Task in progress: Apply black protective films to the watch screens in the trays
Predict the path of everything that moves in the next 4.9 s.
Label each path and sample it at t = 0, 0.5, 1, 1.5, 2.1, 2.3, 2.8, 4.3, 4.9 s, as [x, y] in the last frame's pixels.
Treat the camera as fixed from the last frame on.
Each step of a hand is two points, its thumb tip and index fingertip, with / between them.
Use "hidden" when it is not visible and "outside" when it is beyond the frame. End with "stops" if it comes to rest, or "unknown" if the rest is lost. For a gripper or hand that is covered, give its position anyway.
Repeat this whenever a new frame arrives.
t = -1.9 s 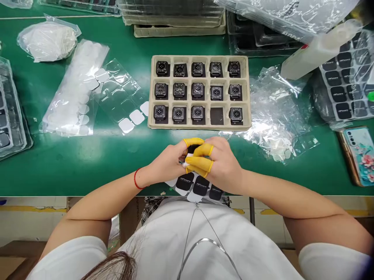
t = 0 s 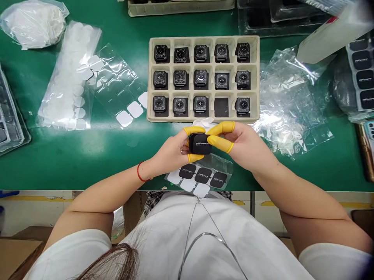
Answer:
black smartwatch body: [198, 144] [197, 144] [197, 144] [200, 147] [210, 129] [214, 123] [222, 107] stops
black smartwatch body: [200, 104] [200, 104] [200, 104] [200, 104] [200, 104] [200, 104] [191, 144] [192, 145] [195, 142]
small white wiping cloth: [203, 124] [203, 124] [203, 124] [203, 124] [203, 124] [203, 124] hidden [194, 137] [202, 126]
black protective film with logo: [202, 144] [199, 144] [198, 144] [200, 147] [210, 129] [214, 123] [222, 107] stops
left hand: [203, 156]/[203, 134] [203, 157]/[203, 134] [202, 157]/[203, 134] [206, 161]/[207, 137] [199, 153]/[203, 137] [197, 149]/[199, 132] [202, 154]/[197, 124] [200, 156]/[202, 133] [203, 154]/[201, 130]
right hand: [206, 139]/[205, 140] [204, 141]/[203, 142] [204, 140]/[203, 142] [196, 142]/[190, 135] [199, 108]/[199, 106] [200, 101]/[197, 100] [190, 140]/[185, 143] [195, 144]/[189, 145] [206, 130]/[201, 129]

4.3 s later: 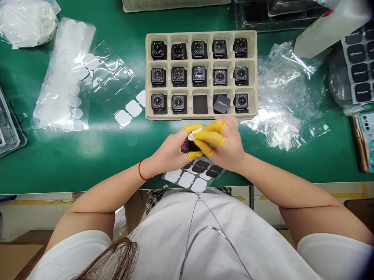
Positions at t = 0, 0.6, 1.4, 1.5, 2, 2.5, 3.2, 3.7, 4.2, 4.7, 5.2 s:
black smartwatch body: [193, 143] [196, 139] [177, 119] [177, 118] [197, 140] [198, 142] [200, 142] [200, 129] [200, 116] [200, 104] [200, 104]
black smartwatch body: [179, 103] [179, 103] [179, 103] [179, 103] [179, 103] [179, 103] [179, 103] [178, 103] [191, 111] [188, 135] [196, 143]
small white wiping cloth: [195, 135] [202, 123] [199, 141] [199, 141] [199, 141] [199, 141] [199, 141] [199, 141] [199, 141] [199, 141] hidden
clear backing sheet with black films and white patches: [195, 173] [195, 173] [197, 149] [200, 150] [195, 173] stops
black protective film with logo: [214, 170] [214, 170] [221, 129] [223, 126] [201, 144] [201, 143] [200, 142] [200, 129] [200, 116] [200, 104] [200, 104]
left hand: [201, 153]/[203, 131] [204, 151]/[202, 127] [192, 137]/[180, 102] [190, 132]/[179, 101] [202, 153]/[204, 129] [202, 154]/[205, 131] [203, 154]/[204, 128] [199, 150]/[204, 134] [194, 137]/[187, 111] [199, 148]/[196, 126] [201, 160]/[205, 133]
right hand: [196, 142]/[190, 143] [206, 127]/[201, 127] [222, 125]/[220, 118] [225, 121]/[223, 117] [205, 137]/[204, 137] [204, 137]/[202, 139] [196, 141]/[194, 121] [180, 106]/[183, 104] [194, 106]/[182, 102] [270, 99]/[276, 81] [201, 133]/[196, 135]

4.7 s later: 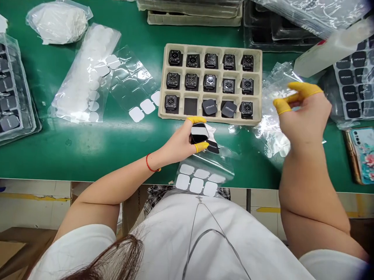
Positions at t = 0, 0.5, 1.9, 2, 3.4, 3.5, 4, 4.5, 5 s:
black smartwatch body: [199, 133] [208, 140] [201, 123] [198, 119] [205, 137] [205, 137] [211, 135] [204, 125] [198, 114]
black smartwatch body: [172, 103] [172, 103] [172, 103] [172, 103] [172, 103] [172, 103] [172, 103] [170, 103] [183, 117]
clear backing sheet with black films and white patches: [202, 171] [202, 171] [203, 156] [202, 156] [200, 172] stops
black protective film with logo: [213, 146] [213, 146] [214, 133] [216, 132] [207, 136] [207, 137] [211, 136] [204, 125] [198, 115]
left hand: [208, 146]/[206, 126] [210, 156]/[215, 132] [209, 139]/[205, 110] [209, 134]/[202, 108] [210, 150]/[211, 126] [210, 150]/[211, 126] [212, 150]/[211, 126] [204, 152]/[211, 141] [203, 146]/[210, 140]
right hand: [273, 107]/[279, 92] [208, 134]/[204, 135] [217, 131]/[213, 125] [220, 128]/[215, 124] [211, 131]/[208, 133] [212, 131]/[209, 132] [210, 121]/[203, 120] [171, 103]/[173, 103] [176, 93]/[170, 96]

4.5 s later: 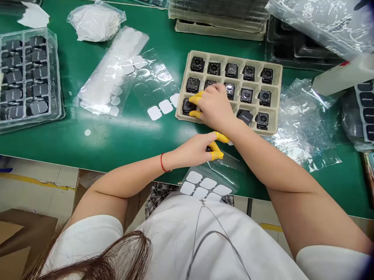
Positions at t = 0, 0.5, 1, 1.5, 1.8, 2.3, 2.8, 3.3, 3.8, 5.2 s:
black smartwatch body: [224, 130] [219, 119] [214, 109] stops
black smartwatch body: [189, 106] [203, 121] [220, 140] [223, 139] [226, 143] [223, 139] [226, 138] [211, 121] [222, 140] [223, 135]
small white wiping cloth: hidden hidden hidden [236, 136] [229, 140] [218, 147] [230, 128] [228, 133] stops
clear backing sheet with black films and white patches: [209, 177] [209, 177] [209, 177] [209, 177] [209, 177] [209, 177] [209, 177] [217, 165] [212, 176] [212, 176]
black protective film with logo: [221, 130] [216, 120] [211, 110] stops
black protective film with logo: hidden hidden hidden hidden hidden hidden hidden [213, 142] [223, 141] [222, 135]
left hand: [219, 156]/[227, 146] [218, 151]/[226, 145] [227, 152]/[225, 127] [225, 154]/[227, 134] [225, 157]/[230, 137] [224, 155]/[229, 134] [232, 152]/[229, 129] [225, 127]/[216, 119] [225, 152]/[228, 131] [226, 151]/[224, 132]
right hand: [190, 106]/[191, 107] [197, 97]/[189, 99] [218, 132]/[213, 136] [286, 127]/[285, 116] [226, 138]/[220, 138] [222, 142]/[215, 144] [232, 129]/[227, 123] [224, 142]/[219, 143] [229, 137]/[227, 138] [223, 128]/[221, 117]

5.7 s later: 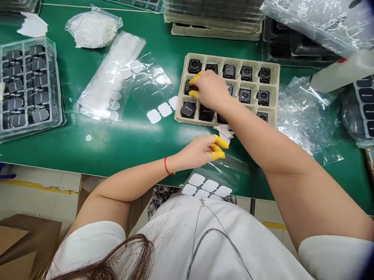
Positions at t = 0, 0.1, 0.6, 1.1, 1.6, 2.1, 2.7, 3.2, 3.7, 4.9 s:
black smartwatch body: [191, 87] [190, 89] [211, 130] [220, 140] [218, 136] [215, 143] [216, 124] [214, 123] [210, 122] [207, 114]
small white wiping cloth: [224, 132] [224, 132] [224, 132] [224, 132] [226, 135] [213, 141] [226, 119] stops
clear backing sheet with black films and white patches: [212, 179] [212, 179] [212, 179] [212, 179] [212, 179] [212, 179] [215, 164] [220, 150] [217, 160] [224, 145]
left hand: [221, 155]/[225, 149] [221, 155]/[226, 149] [221, 142]/[214, 117] [228, 153]/[224, 133] [223, 152]/[224, 130] [221, 156]/[226, 138] [227, 139]/[221, 114] [226, 138]/[216, 114] [224, 133]/[211, 115] [221, 126]/[208, 103]
right hand: [191, 95]/[192, 94] [189, 94]/[193, 92] [213, 125]/[205, 123] [279, 134]/[284, 125] [228, 139]/[222, 138] [219, 144]/[215, 142] [231, 142]/[223, 133] [248, 156]/[230, 138] [227, 148]/[221, 133] [251, 125]/[249, 124]

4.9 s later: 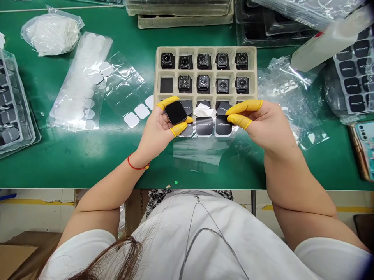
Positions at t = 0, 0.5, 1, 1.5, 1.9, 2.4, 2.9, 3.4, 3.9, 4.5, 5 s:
black smartwatch body: [176, 112] [198, 141] [200, 143] [200, 144] [199, 143] [202, 149] [167, 78] [166, 86] stops
black smartwatch body: [185, 82] [185, 82] [185, 82] [185, 82] [185, 82] [185, 82] [185, 82] [185, 84] [190, 132] [196, 138] [189, 137]
small white wiping cloth: [204, 110] [204, 110] [204, 110] [204, 110] [204, 110] [204, 110] [204, 110] [204, 110] [204, 110] [204, 110] [186, 137]
clear backing sheet with black films and white patches: [202, 142] [204, 171] stops
black protective film with logo: [223, 126] [207, 139] [201, 144] [201, 144] [199, 143] [202, 149] [167, 78] [166, 86] stops
left hand: [191, 124]/[179, 99] [205, 155]/[205, 131] [205, 156]/[206, 134] [205, 156]/[205, 135] [205, 155]/[205, 135] [208, 162]/[211, 139] [197, 149]/[201, 132] [194, 141]/[200, 127] [201, 142]/[188, 104] [205, 148]/[201, 126] [200, 147]/[200, 125]
right hand: [226, 118]/[224, 117] [213, 130]/[213, 128] [206, 136]/[202, 136] [206, 137]/[203, 136] [207, 136]/[203, 135] [198, 135]/[194, 142] [169, 75]/[168, 68] [181, 87]/[185, 86] [188, 116]/[186, 121] [266, 98]/[279, 80] [192, 138]/[190, 141]

